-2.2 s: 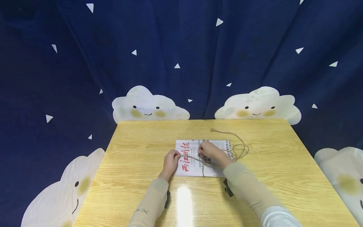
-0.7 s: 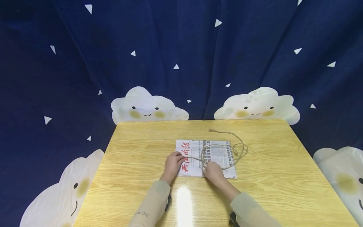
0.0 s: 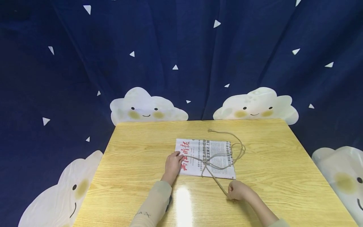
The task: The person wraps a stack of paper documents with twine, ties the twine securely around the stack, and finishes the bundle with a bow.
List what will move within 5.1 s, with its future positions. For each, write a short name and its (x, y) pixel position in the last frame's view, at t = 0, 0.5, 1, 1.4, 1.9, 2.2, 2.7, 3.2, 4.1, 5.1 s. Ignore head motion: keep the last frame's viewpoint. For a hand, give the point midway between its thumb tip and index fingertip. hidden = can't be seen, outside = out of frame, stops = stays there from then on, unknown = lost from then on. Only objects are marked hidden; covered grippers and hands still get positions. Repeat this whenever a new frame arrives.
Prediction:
length of brown twine: (205, 163) (204, 164) (204, 165) (205, 165) (205, 164) (204, 164) (204, 162) (203, 162) (202, 156) (200, 153)
left hand: (185, 157) (185, 157) (188, 155) (206, 173) (207, 179) (206, 180) (206, 181) (209, 175) (198, 170) (187, 153)
right hand: (232, 195) (244, 209) (239, 191) (240, 159) unknown

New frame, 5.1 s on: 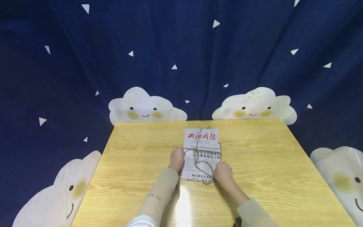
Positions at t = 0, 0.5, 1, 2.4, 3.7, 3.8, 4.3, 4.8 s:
right hand: (219, 171) (222, 170) (236, 160) (240, 153) (219, 152) (219, 149) (218, 150) (219, 154)

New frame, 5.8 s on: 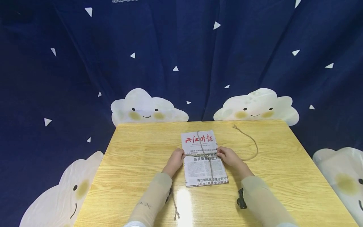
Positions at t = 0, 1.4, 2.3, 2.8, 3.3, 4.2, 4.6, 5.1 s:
right hand: (219, 154) (221, 155) (222, 156) (224, 157) (250, 161) (247, 138) (233, 136) (217, 144)

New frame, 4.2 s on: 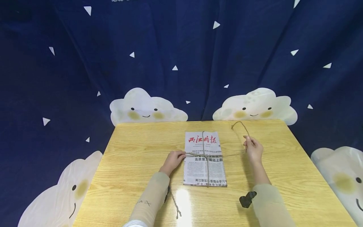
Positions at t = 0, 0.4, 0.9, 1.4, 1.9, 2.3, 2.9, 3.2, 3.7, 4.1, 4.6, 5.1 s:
left hand: (187, 154) (187, 154) (188, 155) (179, 157) (173, 184) (176, 191) (184, 153) (195, 147) (201, 148) (195, 145) (192, 159) (192, 161)
right hand: (247, 137) (233, 136) (217, 143) (224, 147) (226, 155) (226, 152) (223, 150) (222, 149) (215, 156) (216, 157) (216, 146) (214, 151)

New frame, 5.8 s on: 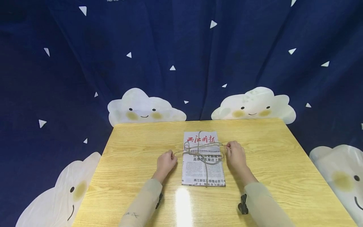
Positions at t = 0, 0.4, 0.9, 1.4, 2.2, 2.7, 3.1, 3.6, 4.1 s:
left hand: (175, 158) (158, 155) (145, 159) (164, 148) (197, 157) (184, 149) (177, 149) (172, 151) (169, 154)
right hand: (228, 146) (243, 149) (256, 158) (239, 154) (216, 163) (224, 156) (229, 154) (234, 155) (238, 157)

